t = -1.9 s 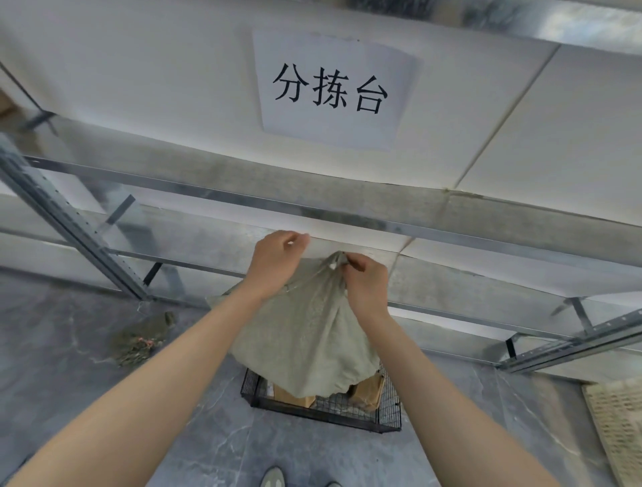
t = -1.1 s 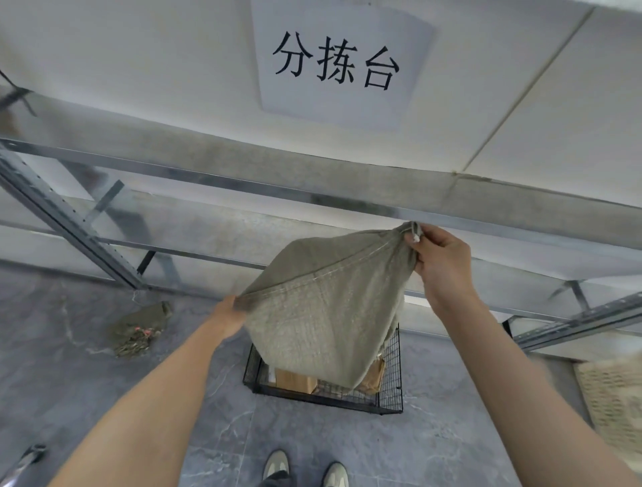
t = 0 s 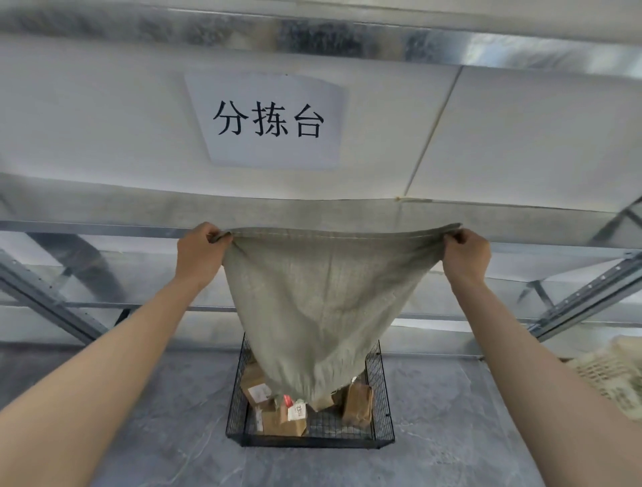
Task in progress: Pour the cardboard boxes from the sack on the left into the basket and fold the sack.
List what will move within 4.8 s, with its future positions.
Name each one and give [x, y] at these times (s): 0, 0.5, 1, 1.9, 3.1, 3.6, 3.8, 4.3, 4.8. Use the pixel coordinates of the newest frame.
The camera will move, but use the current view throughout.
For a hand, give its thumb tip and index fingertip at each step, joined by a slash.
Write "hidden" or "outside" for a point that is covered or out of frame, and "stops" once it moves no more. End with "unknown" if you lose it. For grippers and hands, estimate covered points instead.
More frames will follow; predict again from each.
gray-green woven sack: [321, 301] [327, 263] [332, 282] [332, 267] [329, 278] [329, 287] [319, 300] [316, 327] [325, 325]
left hand: [228, 233]/[222, 243] [233, 168]/[232, 170] [253, 193]/[251, 196] [215, 158]/[219, 168] [212, 165]/[203, 175] [305, 196]/[297, 215] [327, 201]/[325, 223] [300, 194]/[323, 202] [245, 224]/[256, 214]
right hand: [454, 238]/[444, 240] [481, 183]/[470, 195] [448, 199]/[438, 211] [479, 169]/[478, 178] [476, 173]/[472, 182] [375, 202]/[385, 226] [346, 206]/[368, 230] [356, 226]/[335, 211] [403, 206]/[396, 189]

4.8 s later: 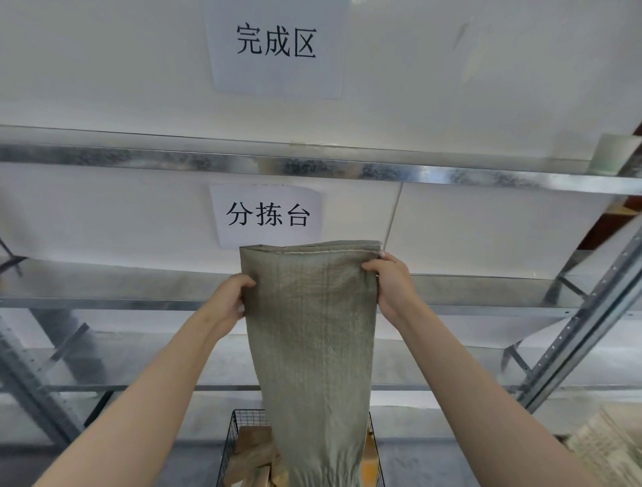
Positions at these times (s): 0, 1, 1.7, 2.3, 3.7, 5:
gray-green woven sack: [313, 362] [304, 360] [301, 363] [306, 359] [302, 333] [304, 332]
left hand: [253, 286]/[261, 279] [241, 263]/[250, 258] [250, 275]/[247, 281] [240, 259]/[232, 255] [240, 293]/[241, 284] [255, 292]/[242, 297]
right hand: [363, 269]/[357, 257] [371, 276]/[366, 271] [366, 287]/[361, 292] [369, 272]/[373, 271] [358, 286]/[356, 283] [365, 293]/[365, 297]

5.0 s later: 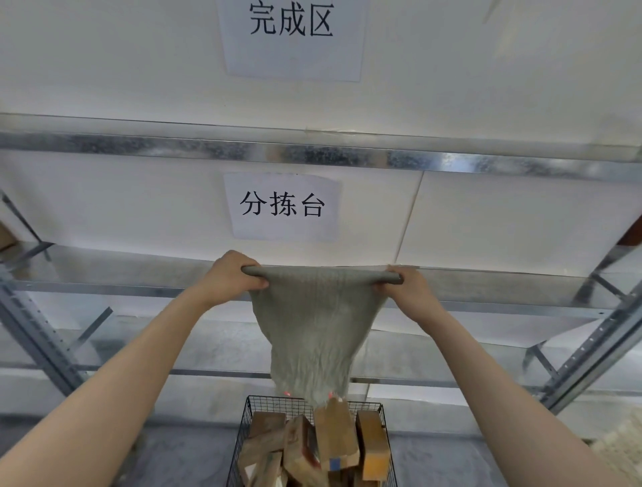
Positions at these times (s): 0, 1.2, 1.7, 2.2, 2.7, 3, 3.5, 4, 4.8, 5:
gray-green woven sack: [315, 326] [317, 343] [317, 334] [315, 368] [309, 322] [313, 323] [317, 355] [321, 324] [318, 328] [321, 330]
left hand: [266, 284]/[253, 288] [275, 294]/[268, 278] [259, 285]/[254, 281] [239, 271]/[253, 272] [263, 302]/[257, 264] [253, 285]/[254, 284] [242, 276]/[236, 264] [274, 302]/[266, 270] [258, 288]/[253, 273] [246, 282]/[251, 270]
right hand: [380, 287]/[380, 292] [362, 293]/[370, 269] [379, 282]/[377, 278] [385, 275]/[370, 272] [364, 300]/[360, 267] [365, 294]/[367, 286] [384, 283]/[395, 273] [378, 304]/[368, 274] [378, 286]/[385, 275] [384, 284]/[388, 273]

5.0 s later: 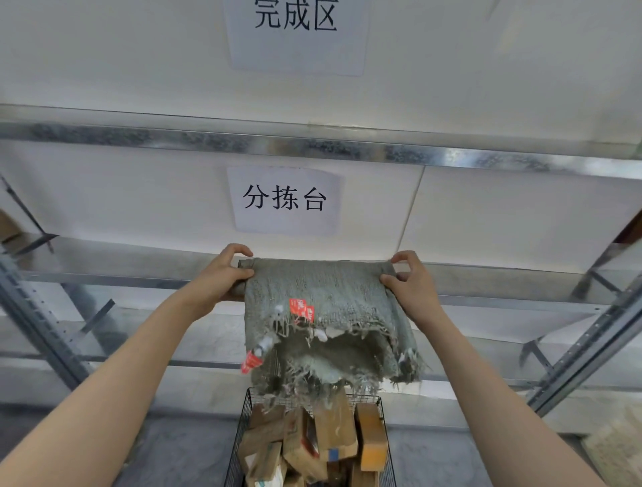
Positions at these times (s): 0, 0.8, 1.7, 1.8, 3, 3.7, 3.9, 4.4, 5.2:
gray-green woven sack: [323, 319] [307, 303] [217, 320] [195, 333] outside outside outside [34, 432] outside
left hand: [250, 271]/[255, 260] [273, 281]/[257, 234] [151, 317]/[138, 308] [123, 330]/[98, 315] outside outside outside outside outside
right hand: [385, 275]/[389, 265] [346, 297]/[354, 266] [278, 284]/[286, 275] [259, 290]/[268, 271] outside [19, 354]/[11, 332] [29, 354]/[21, 338] [83, 399]/[75, 390] [136, 458]/[136, 457]

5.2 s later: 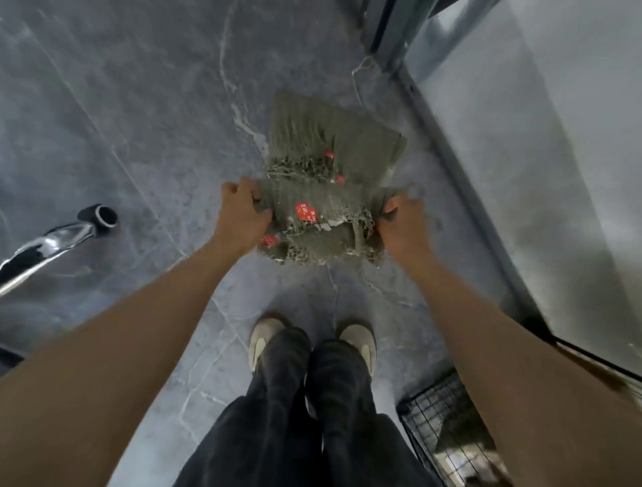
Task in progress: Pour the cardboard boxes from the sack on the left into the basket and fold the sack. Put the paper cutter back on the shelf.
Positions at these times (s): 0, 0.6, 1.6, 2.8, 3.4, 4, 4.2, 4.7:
left hand: [264, 211]/[259, 197] [268, 189]/[267, 185] unknown
right hand: [384, 220]/[383, 216] [397, 196]/[394, 165] unknown

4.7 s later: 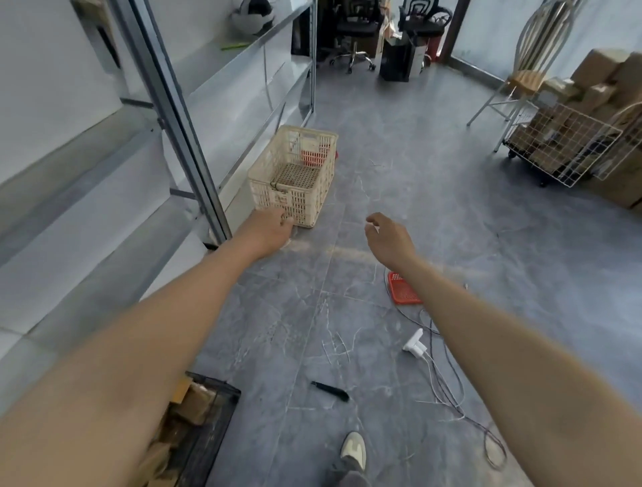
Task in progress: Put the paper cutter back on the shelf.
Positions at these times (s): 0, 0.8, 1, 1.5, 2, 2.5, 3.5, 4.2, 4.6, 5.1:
black paper cutter: [331, 391] [331, 391] [331, 391] [324, 388] [330, 377] [339, 302] [343, 111] [354, 105] [351, 114] [344, 120]
left hand: [290, 216]/[282, 228] [305, 322]/[298, 328] [305, 347]/[299, 349] [303, 369]/[299, 369] [304, 360]/[299, 359] [304, 298]/[299, 304] [263, 90]/[254, 83] [265, 78]/[253, 71] [252, 83]/[239, 75] [247, 84]/[234, 76]
right hand: [370, 222]/[369, 217] [351, 333]/[351, 331] [347, 362]/[347, 359] [333, 395]/[333, 388] [338, 383]/[338, 381] [349, 310]/[351, 307] [339, 115]/[342, 111] [343, 104]/[349, 108] [350, 115]/[346, 117] [337, 133]/[337, 121]

